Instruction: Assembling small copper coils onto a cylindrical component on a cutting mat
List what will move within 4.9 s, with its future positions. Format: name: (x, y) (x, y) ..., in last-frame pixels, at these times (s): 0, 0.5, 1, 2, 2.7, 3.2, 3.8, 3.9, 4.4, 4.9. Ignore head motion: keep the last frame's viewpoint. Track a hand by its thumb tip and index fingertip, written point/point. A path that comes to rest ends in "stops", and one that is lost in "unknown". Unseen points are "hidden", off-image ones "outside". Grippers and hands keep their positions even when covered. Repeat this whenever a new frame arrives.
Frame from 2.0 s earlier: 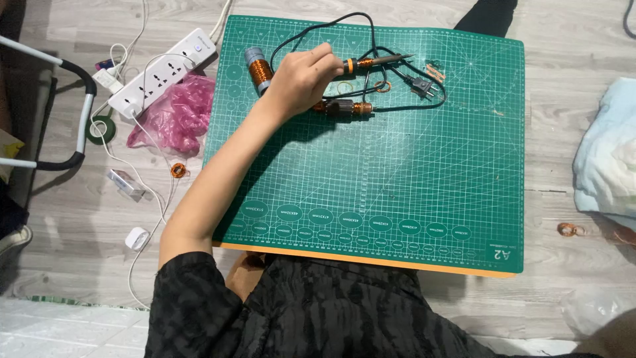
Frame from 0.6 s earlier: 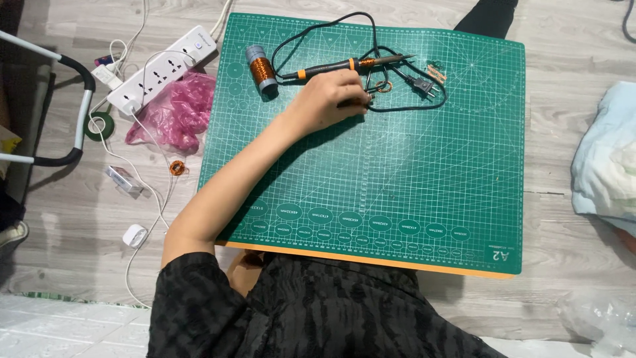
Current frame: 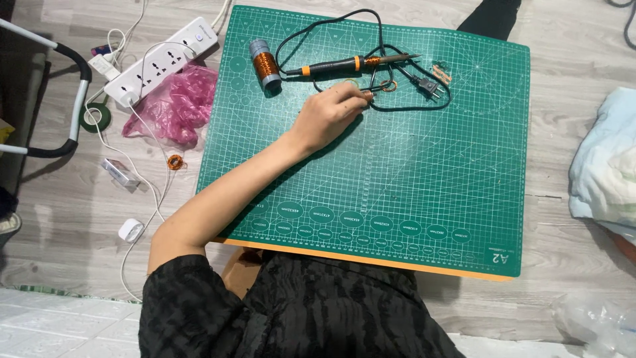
dark cylindrical component with copper windings: (350, 100) (346, 96) (380, 142) (362, 139) (363, 119) (363, 125) (370, 138) (366, 133) (369, 158) (374, 172)
left hand: (361, 108)/(367, 106) (358, 103)/(352, 77) (384, 162)/(395, 162) (376, 141)/(378, 130) (375, 123)/(376, 105) (375, 129)/(376, 114) (378, 143)/(383, 127) (375, 139)/(380, 123) (380, 170)/(383, 156) (376, 179)/(388, 167)

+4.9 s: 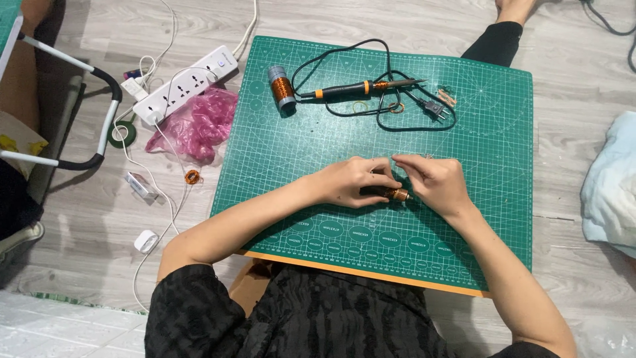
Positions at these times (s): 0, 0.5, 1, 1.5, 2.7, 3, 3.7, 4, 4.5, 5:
dark cylindrical component with copper windings: (383, 192) (383, 164) (382, 160) (380, 157) (388, 160) (393, 172) (392, 161) (389, 159) (399, 181) (392, 162)
left hand: (385, 198)/(396, 188) (391, 175)/(393, 158) (386, 169)/(391, 160) (390, 165)/(390, 150) (389, 171)/(398, 150) (390, 182)/(403, 162) (392, 171)/(400, 152) (390, 168)/(396, 149) (395, 186)/(406, 177) (394, 171)/(399, 154)
right hand: (404, 161)/(395, 159) (401, 169)/(398, 170) (395, 171)/(388, 168) (401, 171)/(393, 164) (400, 164)/(396, 160) (406, 162)/(399, 160) (400, 169)/(397, 168) (402, 172)/(395, 168) (411, 155)/(410, 157) (401, 170)/(403, 172)

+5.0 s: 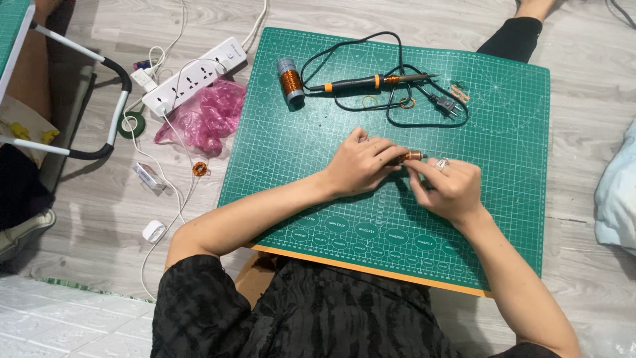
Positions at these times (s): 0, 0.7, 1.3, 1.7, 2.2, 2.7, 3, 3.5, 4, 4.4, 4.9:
dark cylindrical component with copper windings: (399, 158) (404, 177) (399, 157) (404, 173) (402, 159) (397, 152) (393, 148) (406, 170) (406, 178) (402, 162) (402, 161)
left hand: (402, 168)/(408, 150) (405, 183)/(410, 169) (400, 168)/(405, 151) (401, 182)/(405, 168) (402, 168)/(407, 147) (400, 161)/(403, 145) (396, 157)/(402, 140) (402, 179)/(412, 166) (401, 186)/(411, 176) (403, 173)/(409, 153) (403, 172)/(411, 154)
right hand: (409, 166)/(411, 168) (418, 156)/(418, 156) (410, 172)/(402, 175) (414, 159)/(414, 161) (409, 162)/(410, 165) (409, 165)/(408, 167) (419, 164)/(404, 160) (414, 165)/(409, 158) (415, 159)/(416, 162) (408, 164)/(413, 168) (417, 165)/(405, 159)

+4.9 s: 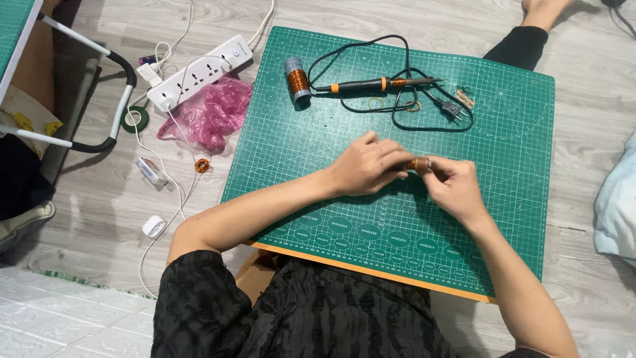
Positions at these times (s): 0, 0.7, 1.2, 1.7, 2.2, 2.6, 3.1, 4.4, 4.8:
dark cylindrical component with copper windings: (406, 164) (410, 179) (404, 168) (402, 159) (409, 179) (402, 160) (408, 175) (408, 182) (402, 162)
small loose copper wire coil: hidden hidden hidden hidden hidden (550, 205) (541, 207) (501, 185) (489, 184)
left hand: (408, 175)/(416, 157) (407, 188)/(415, 176) (406, 177)/(414, 157) (406, 169)/(414, 150) (406, 185)/(415, 173) (405, 169)/(410, 149) (407, 186)/(419, 167) (408, 192)/(412, 176) (405, 172)/(408, 156)
right hand: (421, 169)/(410, 162) (423, 161)/(425, 162) (414, 165)/(418, 171) (415, 171)/(409, 171) (421, 162)/(420, 164) (410, 170)/(411, 172) (416, 168)/(414, 168) (421, 164)/(419, 164) (412, 168)/(411, 170)

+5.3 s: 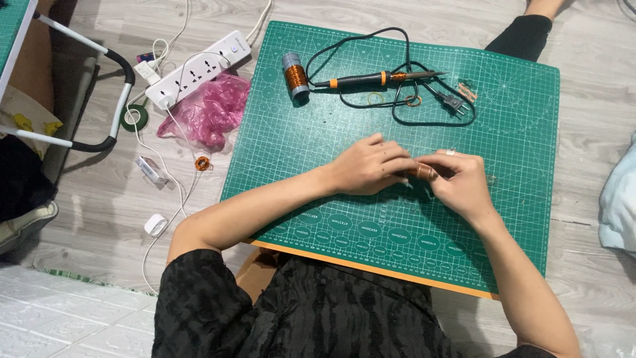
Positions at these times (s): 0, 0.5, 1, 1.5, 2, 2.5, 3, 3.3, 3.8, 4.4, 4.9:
dark cylindrical component with copper windings: (410, 171) (408, 179) (403, 167) (405, 154) (402, 151) (391, 146) (393, 149) stops
left hand: (409, 181)/(418, 165) (405, 188)/(410, 174) (407, 177)/(414, 158) (408, 163)/(412, 147) (407, 152)/(416, 139) (401, 143)/(402, 140) (401, 142)/(405, 148) (400, 144)/(406, 147) (401, 147)/(407, 149) stops

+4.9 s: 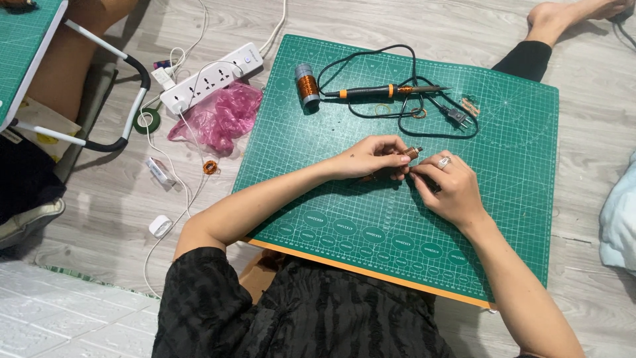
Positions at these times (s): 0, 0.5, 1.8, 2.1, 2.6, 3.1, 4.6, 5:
dark cylindrical component with copper windings: (399, 161) (400, 162) (400, 163) (399, 162) (398, 159) (395, 158) (390, 149) (391, 150)
right hand: (415, 172)/(415, 172) (414, 172)/(414, 174) (415, 172)/(414, 173) (416, 173)/(414, 170) (415, 171)/(412, 169) (415, 171)/(414, 169) (417, 168)/(423, 159) (413, 166)/(419, 156)

